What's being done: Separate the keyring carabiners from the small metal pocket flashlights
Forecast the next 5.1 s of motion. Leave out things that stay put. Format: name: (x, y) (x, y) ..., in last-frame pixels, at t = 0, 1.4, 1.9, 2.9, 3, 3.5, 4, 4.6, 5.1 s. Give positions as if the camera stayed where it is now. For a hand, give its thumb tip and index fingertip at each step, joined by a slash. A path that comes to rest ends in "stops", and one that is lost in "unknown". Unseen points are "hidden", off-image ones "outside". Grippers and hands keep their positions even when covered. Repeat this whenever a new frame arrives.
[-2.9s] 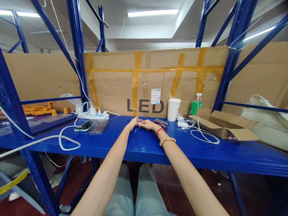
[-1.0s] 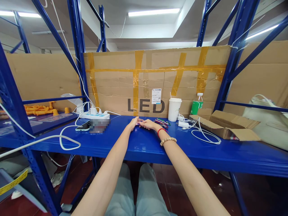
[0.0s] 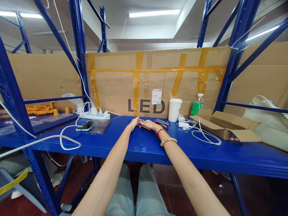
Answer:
pile of small metal flashlights with carabiners: (162, 124) (162, 124) (161, 125) (158, 125) (158, 125) (157, 126) (150, 126) stops
left hand: (139, 117)/(145, 121) (134, 117)/(140, 119) (134, 117)/(140, 119) (135, 116)/(141, 119) (135, 116)/(141, 119) (135, 117)/(141, 120) (134, 116)/(139, 119) stops
right hand: (139, 122)/(140, 128) (139, 124)/(143, 127) (144, 127)/(152, 118) (148, 124)/(158, 120) (149, 124)/(158, 120) (147, 125)/(154, 120) (140, 127)/(147, 120) (152, 118)/(157, 118) (157, 122)/(156, 123)

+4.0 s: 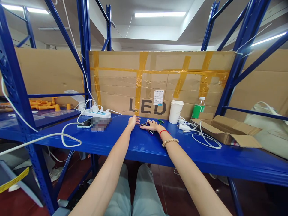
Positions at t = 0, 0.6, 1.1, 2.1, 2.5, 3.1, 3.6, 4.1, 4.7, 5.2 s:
pile of small metal flashlights with carabiners: (150, 127) (149, 127) (149, 127) (150, 127) (151, 127) (150, 128) (151, 128) (151, 128) (145, 126) (134, 124)
left hand: (135, 116)/(140, 118) (132, 115)/(138, 117) (133, 115)/(138, 117) (148, 122)/(149, 122) (151, 125)/(151, 122) (154, 128)/(152, 121) (154, 126)/(153, 124) (156, 128)/(154, 122) (151, 126)/(149, 123) (142, 121)/(137, 120)
right hand: (141, 127)/(148, 120) (153, 118)/(157, 119) (158, 123)/(157, 124) (151, 122)/(150, 122) (151, 123)/(149, 122) (152, 122)/(149, 117) (155, 122)/(153, 119) (154, 123)/(152, 120) (150, 123)/(149, 119) (149, 123)/(147, 122)

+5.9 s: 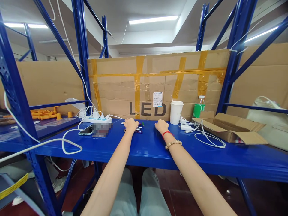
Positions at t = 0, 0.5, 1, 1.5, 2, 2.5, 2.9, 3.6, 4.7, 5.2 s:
left hand: (136, 122)/(133, 122) (140, 127)/(139, 126) (140, 132)/(139, 127) (138, 129)/(139, 126) (139, 122)/(140, 121) (142, 117)/(144, 122) (142, 117)/(146, 122) (139, 116)/(140, 121) (138, 118)/(139, 122) (140, 120)/(139, 124)
right hand: (155, 124)/(157, 124) (149, 125)/(145, 122) (145, 129)/(142, 126) (137, 134)/(139, 132) (141, 133)/(140, 132) (143, 117)/(142, 120) (147, 113)/(145, 115) (142, 116)/(140, 119) (141, 123)/(138, 126) (141, 124)/(142, 128)

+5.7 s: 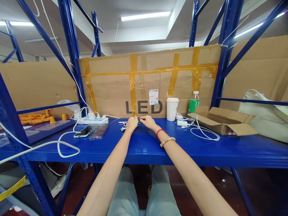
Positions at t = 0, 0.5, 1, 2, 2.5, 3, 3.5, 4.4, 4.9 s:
purple pocket flashlight: hidden hidden hidden hidden hidden (142, 120) (144, 119) (151, 115) (153, 123)
left hand: (135, 116)/(137, 121) (137, 117)/(140, 123) (138, 118)/(139, 124) (137, 119)/(135, 122) (137, 119)/(137, 123) (144, 116)/(143, 121) (146, 116)/(145, 122) (140, 121)/(139, 119) (137, 127)/(136, 126)
right hand: (140, 119)/(138, 121) (141, 117)/(138, 116) (141, 119)/(138, 117) (140, 122)/(141, 124) (151, 120)/(150, 121) (144, 114)/(142, 116) (145, 114)/(144, 116) (149, 117)/(148, 118) (153, 123)/(154, 122)

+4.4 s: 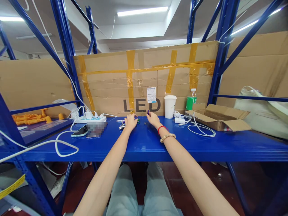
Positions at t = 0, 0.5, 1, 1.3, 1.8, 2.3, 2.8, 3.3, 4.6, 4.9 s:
purple pocket flashlight: (149, 113) (151, 121) hidden hidden hidden hidden hidden hidden hidden hidden
left hand: (138, 119)/(137, 117) (135, 125)/(134, 124) (134, 125)/(135, 124) (137, 125)/(137, 124) (134, 129)/(135, 125) (137, 123)/(140, 118) (138, 117)/(138, 112) (139, 116)/(141, 114) (136, 113)/(138, 121) (137, 113)/(137, 120)
right hand: (147, 115)/(146, 116) (151, 121)/(152, 120) (148, 114)/(149, 115) (141, 122)/(141, 122) (145, 121)/(145, 121) (138, 120)/(140, 123) (138, 119)/(139, 122) (141, 112)/(139, 115) (141, 113)/(140, 112) (140, 116)/(140, 115)

